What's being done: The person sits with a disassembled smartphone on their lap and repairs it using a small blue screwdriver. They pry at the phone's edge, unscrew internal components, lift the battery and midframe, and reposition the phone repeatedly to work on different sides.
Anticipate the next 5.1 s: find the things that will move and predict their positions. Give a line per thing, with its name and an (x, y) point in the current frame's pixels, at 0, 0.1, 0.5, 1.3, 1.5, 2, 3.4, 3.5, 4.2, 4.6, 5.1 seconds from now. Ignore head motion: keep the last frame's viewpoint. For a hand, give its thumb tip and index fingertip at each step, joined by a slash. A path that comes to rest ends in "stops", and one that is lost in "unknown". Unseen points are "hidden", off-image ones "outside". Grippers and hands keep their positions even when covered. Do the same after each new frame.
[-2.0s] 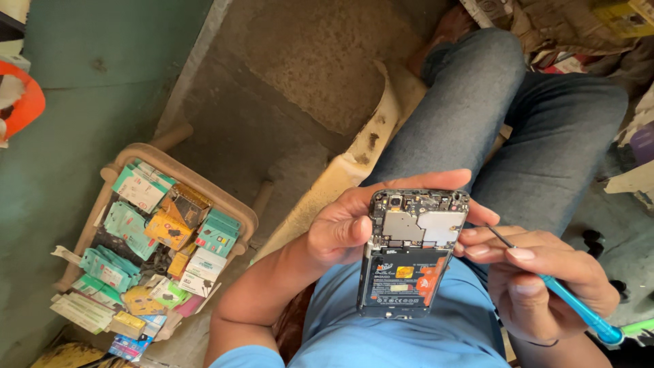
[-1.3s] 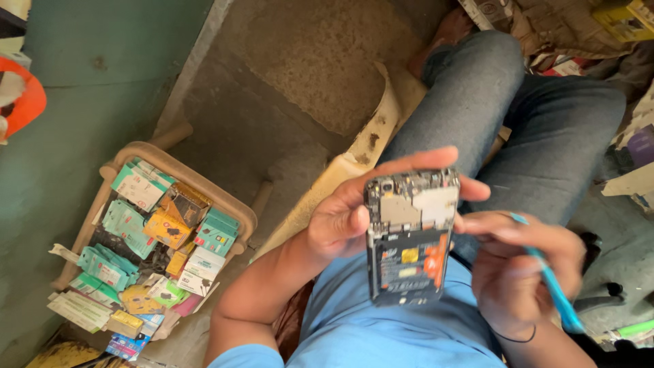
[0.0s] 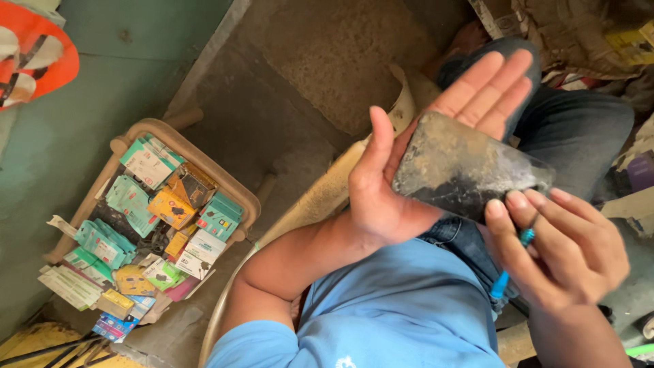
disassembled smartphone: (470, 172) (483, 170) (583, 134) (546, 150) (531, 162) (434, 209) (450, 231) (453, 231) (458, 238) (460, 240) (467, 234)
small blue screwdriver: (516, 256) (560, 262) (629, 202) (591, 217) (582, 222) (531, 234) (560, 284) (560, 283) (597, 264) (566, 284) (597, 212)
left hand: (368, 105)/(493, 61) (355, 101)/(493, 63) (319, 121)/(456, 55) (312, 145)/(407, 70) (324, 141)/(417, 66) (358, 171)/(458, 133) (405, 251)/(488, 164) (410, 259)/(489, 169) (425, 273)/(498, 177) (426, 281)/(505, 182) (437, 275)/(513, 177)
right hand: (496, 219)/(499, 216) (506, 220)/(519, 214) (578, 189)/(592, 163) (548, 197)/(556, 208) (537, 205)/(542, 212) (478, 246)/(478, 228) (492, 217)/(536, 233) (491, 216)/(537, 234) (505, 220)/(581, 229) (498, 223)/(550, 244) (536, 223)/(576, 207)

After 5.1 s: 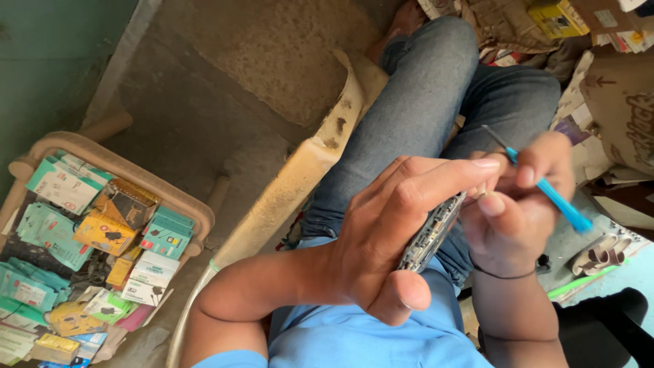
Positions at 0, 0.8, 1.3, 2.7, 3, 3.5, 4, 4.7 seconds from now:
disassembled smartphone: (433, 233) (472, 248) (441, 205) (427, 186) (421, 190) (415, 196) (414, 197) (410, 202)
small blue screwdriver: (542, 184) (493, 157) (570, 221) (529, 265) (530, 264) (553, 252) (554, 232) (550, 227)
left hand: (409, 287)/(469, 165) (445, 304)/(528, 166) (395, 185)/(464, 129) (460, 196)/(440, 145) (457, 200)/(430, 148) (456, 205)/(423, 160) (455, 209)/(424, 160) (443, 224)/(421, 171)
right hand: (490, 200)/(522, 181) (519, 194)/(506, 168) (492, 197)/(554, 197) (468, 205)/(515, 230) (460, 208)/(518, 226) (468, 213)/(536, 216) (468, 205)/(528, 204) (466, 218)/(516, 209)

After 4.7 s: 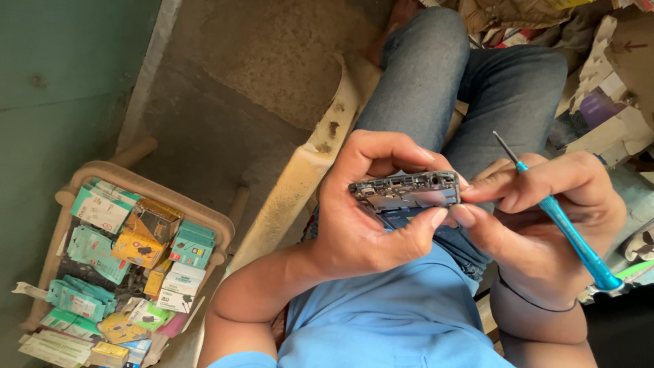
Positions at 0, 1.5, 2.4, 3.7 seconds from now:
disassembled smartphone: (407, 198) (407, 201) (425, 222) (437, 225)
small blue screwdriver: (557, 213) (553, 221) (551, 185) (550, 258)
left hand: (440, 218)/(412, 166) (444, 217)/(401, 176) (367, 198)/(445, 132) (402, 249)/(443, 148)
right hand: (468, 209)/(519, 197) (462, 214)/(520, 201) (469, 202)/(505, 175) (470, 208)/(523, 224)

